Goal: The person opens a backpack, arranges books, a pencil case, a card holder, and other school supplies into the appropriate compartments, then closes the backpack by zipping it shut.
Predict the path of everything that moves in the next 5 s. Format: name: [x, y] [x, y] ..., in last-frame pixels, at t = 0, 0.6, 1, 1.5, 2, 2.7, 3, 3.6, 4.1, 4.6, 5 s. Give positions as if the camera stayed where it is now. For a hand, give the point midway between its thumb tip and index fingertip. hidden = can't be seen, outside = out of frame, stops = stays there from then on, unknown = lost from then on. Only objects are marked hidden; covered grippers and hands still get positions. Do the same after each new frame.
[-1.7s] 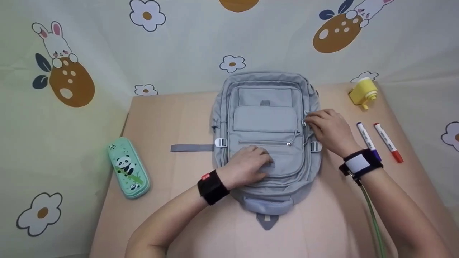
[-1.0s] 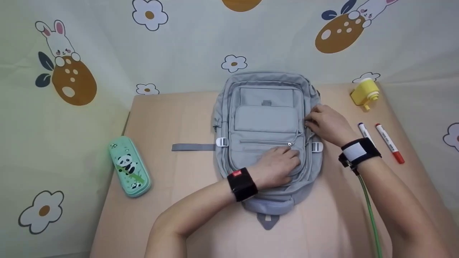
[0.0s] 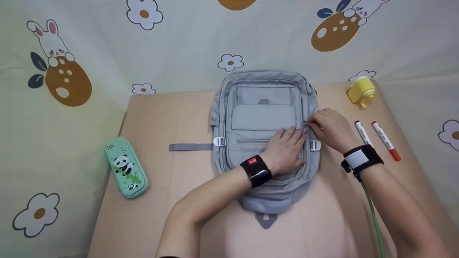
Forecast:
right hand: [306, 124] [309, 132] [310, 144] [310, 160] [308, 176] [306, 172] [304, 171] [300, 168] stops

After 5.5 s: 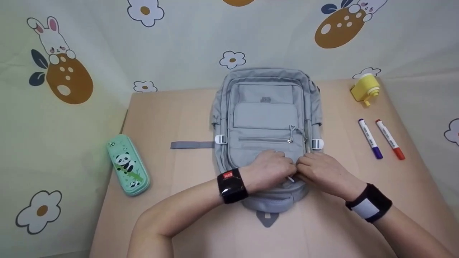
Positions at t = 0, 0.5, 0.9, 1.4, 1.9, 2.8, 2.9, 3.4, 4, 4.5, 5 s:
left hand: [285, 177] [265, 177] [261, 179] [261, 180] [256, 179] [234, 177] [235, 177] [237, 180] [225, 175] [223, 173] [221, 167]
right hand: [294, 175] [296, 175] [293, 175] [270, 178] [271, 178] [273, 178] [272, 179] [255, 180] [256, 178] [254, 179] [249, 180]

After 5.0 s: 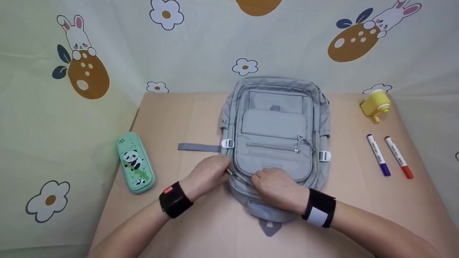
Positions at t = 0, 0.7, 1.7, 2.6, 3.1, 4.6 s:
left hand: [227, 172] [225, 147] [225, 121] [264, 164] [259, 139] [256, 120]
right hand: [254, 186] [258, 187] [259, 187] [268, 164] [322, 121] [378, 97]

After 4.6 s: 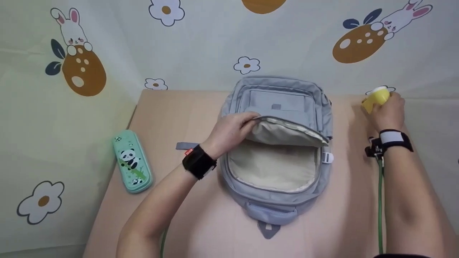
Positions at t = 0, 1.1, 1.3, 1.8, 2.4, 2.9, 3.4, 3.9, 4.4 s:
yellow pencil sharpener: [377, 99] [277, 165] [277, 161] [278, 177] stops
left hand: [257, 122] [258, 114] [258, 115] [258, 117] [259, 132] [258, 139] [173, 129] [131, 141] [138, 143]
right hand: [381, 100] [275, 156] [277, 151] [280, 158] [293, 143] stops

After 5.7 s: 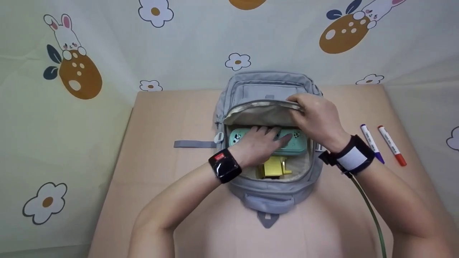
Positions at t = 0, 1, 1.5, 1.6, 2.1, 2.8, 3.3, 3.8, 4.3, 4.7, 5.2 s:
left hand: [279, 143] [238, 164] [215, 122] [220, 119] [228, 119] [221, 121] [221, 119] [219, 121] [216, 125] [216, 139] [218, 158]
right hand: [286, 106] [289, 119] [277, 148] [274, 153] [267, 178] [265, 186] [245, 137] [228, 120] stops

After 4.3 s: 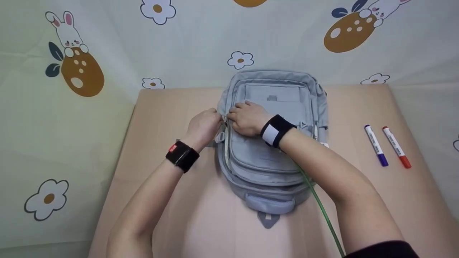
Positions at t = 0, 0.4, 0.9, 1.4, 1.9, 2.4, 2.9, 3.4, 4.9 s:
left hand: [217, 124] [217, 138] [219, 157] [219, 162] [221, 166] [226, 152] [221, 153] [222, 157] [243, 173]
right hand: [227, 120] [227, 120] [227, 120] [228, 132] [221, 165] [223, 164] [231, 180] [254, 187] [293, 183]

